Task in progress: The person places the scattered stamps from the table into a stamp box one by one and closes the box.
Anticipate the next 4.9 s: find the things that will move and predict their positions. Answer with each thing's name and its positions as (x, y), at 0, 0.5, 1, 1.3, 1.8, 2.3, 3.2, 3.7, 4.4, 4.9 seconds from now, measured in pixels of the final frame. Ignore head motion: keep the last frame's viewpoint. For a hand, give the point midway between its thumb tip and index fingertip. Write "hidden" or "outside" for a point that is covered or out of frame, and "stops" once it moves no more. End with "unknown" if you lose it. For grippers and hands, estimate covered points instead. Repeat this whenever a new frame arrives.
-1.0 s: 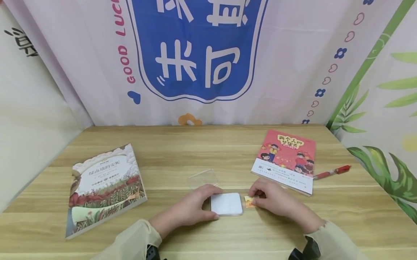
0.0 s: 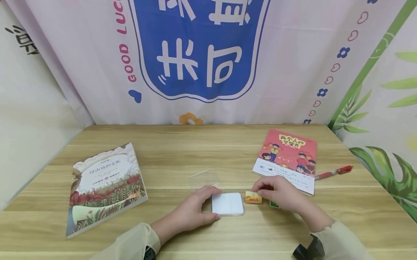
orange-yellow stamp: (253, 197) (241, 200) (232, 201) (228, 202) (223, 205) stops
right hand: (249, 191) (238, 192) (229, 194) (225, 195) (220, 197) (220, 198) (234, 184) (251, 184) (265, 195) (267, 197)

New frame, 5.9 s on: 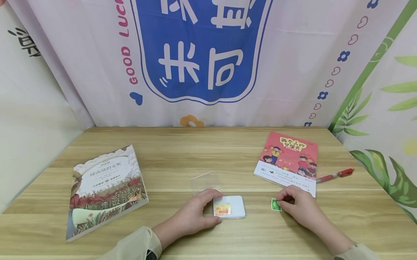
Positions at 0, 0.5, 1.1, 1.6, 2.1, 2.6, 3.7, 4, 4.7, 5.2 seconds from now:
green stamp: (276, 204) (276, 205) (272, 203) (262, 202) (253, 203) (243, 204) (238, 207) stops
left hand: (217, 207) (217, 207) (217, 207) (217, 208) (217, 207) (217, 207) (217, 206) (216, 204) (198, 181) (199, 184)
right hand: (271, 201) (272, 200) (267, 197) (257, 197) (249, 197) (238, 198) (232, 200) (233, 194) (214, 174) (207, 180)

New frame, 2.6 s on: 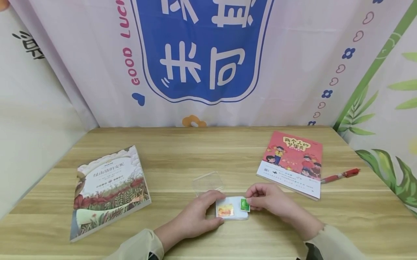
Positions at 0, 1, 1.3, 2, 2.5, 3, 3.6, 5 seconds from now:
clear plastic box lid: (208, 183) (208, 183) (208, 183) (208, 183) (207, 184) (207, 185) (211, 186) (231, 199)
left hand: (219, 208) (219, 207) (219, 205) (200, 181) (201, 185) (201, 186) (203, 186) (217, 196)
right hand: (240, 199) (234, 201) (235, 195) (216, 175) (209, 181) (209, 182) (212, 183) (232, 197)

